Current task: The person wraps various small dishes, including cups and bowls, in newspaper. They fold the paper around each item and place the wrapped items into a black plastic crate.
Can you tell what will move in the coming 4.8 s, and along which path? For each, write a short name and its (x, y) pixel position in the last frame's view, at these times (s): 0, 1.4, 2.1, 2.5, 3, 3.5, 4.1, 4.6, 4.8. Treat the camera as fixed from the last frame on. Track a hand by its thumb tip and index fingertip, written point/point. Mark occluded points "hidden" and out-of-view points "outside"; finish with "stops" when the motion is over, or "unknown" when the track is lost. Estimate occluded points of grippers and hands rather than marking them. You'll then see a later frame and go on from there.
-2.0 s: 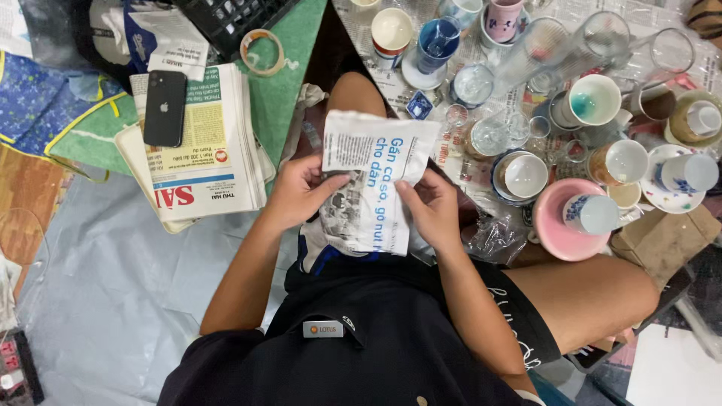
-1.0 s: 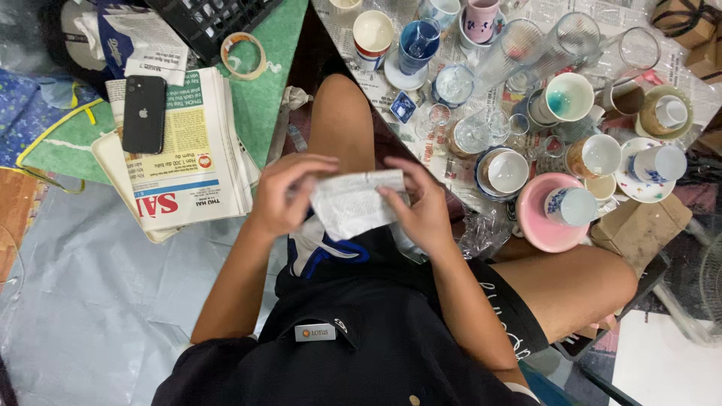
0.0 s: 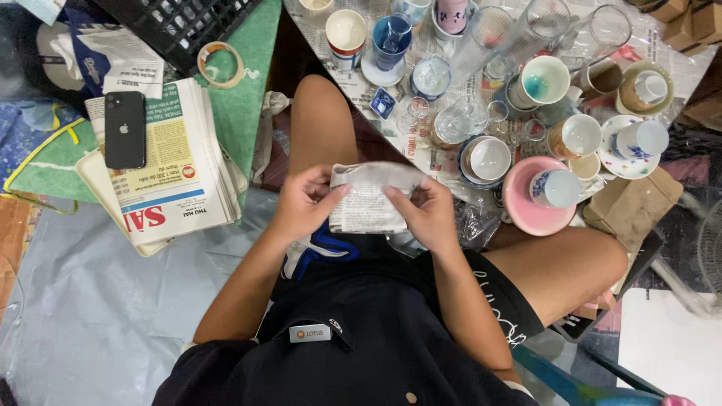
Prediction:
newspaper sheet with red masthead and photo: hidden hidden hidden hidden (556, 45) (556, 45) (553, 37) outside (529, 70)
right hand: (387, 197)/(387, 180) (309, 152)/(307, 109) (323, 166)/(325, 126) (385, 174)/(391, 139) (617, 100)/(606, 92) (611, 23)/(614, 5) (571, 60)/(570, 37) (655, 37)/(677, 17) (530, 110)/(554, 88)

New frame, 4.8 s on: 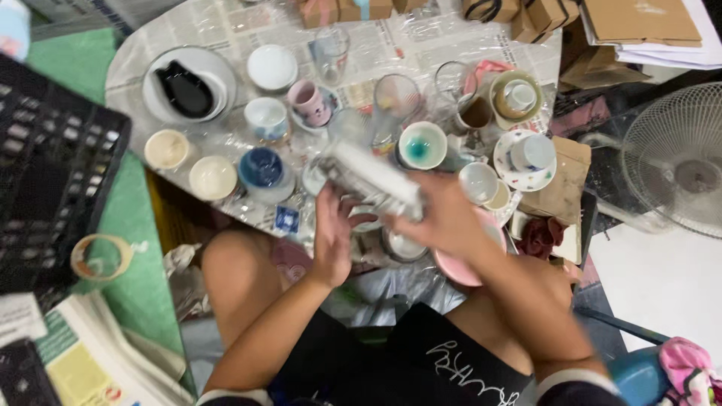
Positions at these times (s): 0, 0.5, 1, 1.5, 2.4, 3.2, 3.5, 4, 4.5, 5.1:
newspaper sheet with red masthead and photo: (370, 183) (363, 231) (369, 240) (384, 237) (466, 258) (378, 330) (375, 327) (372, 328) (360, 313) (349, 298)
small clear drinking glass: hidden hidden hidden hidden (346, 256) (204, 96) (222, 113) (222, 138) stops
left hand: (343, 232)/(334, 181) (359, 236)/(356, 203) (365, 243)/(351, 208) (364, 243)/(360, 209) (361, 236)/(377, 227) (218, 97)/(195, 74) (231, 126)/(223, 106) (224, 132)/(212, 101) (329, 298)/(314, 290) (319, 293)/(317, 286)
right hand: (391, 215)/(404, 178) (372, 236)/(382, 218) (389, 235)/(392, 215) (406, 213)/(417, 195) (547, 220)/(559, 194) (429, 282)/(428, 271) (426, 277)/(426, 269) (422, 278)/(421, 265) (401, 328)/(388, 281) (384, 278)/(381, 267)

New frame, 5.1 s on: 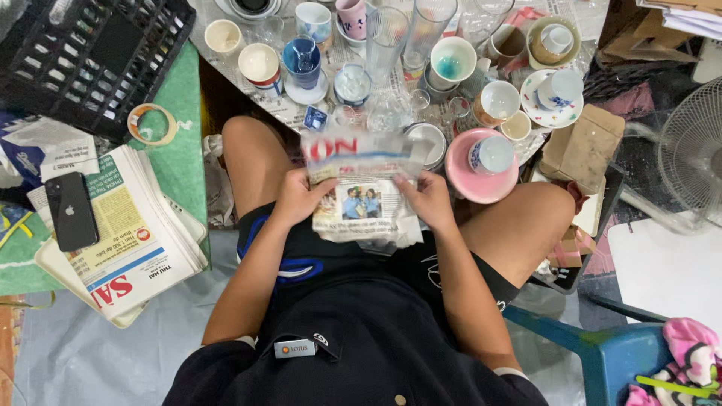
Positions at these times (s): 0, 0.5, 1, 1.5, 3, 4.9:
newspaper sheet with red masthead and photo: (361, 192) (369, 213) (356, 242) (376, 243) (358, 238) outside
left hand: (335, 181)/(335, 177) (311, 195)/(331, 192) (351, 216)/(345, 204) (329, 216)/(329, 192) (332, 225)/(331, 216) outside
right hand: (396, 181)/(395, 174) (411, 182)/(406, 176) (380, 211)/(377, 198) (411, 208)/(401, 196) (381, 213)/(379, 202) (244, 221)/(229, 197)

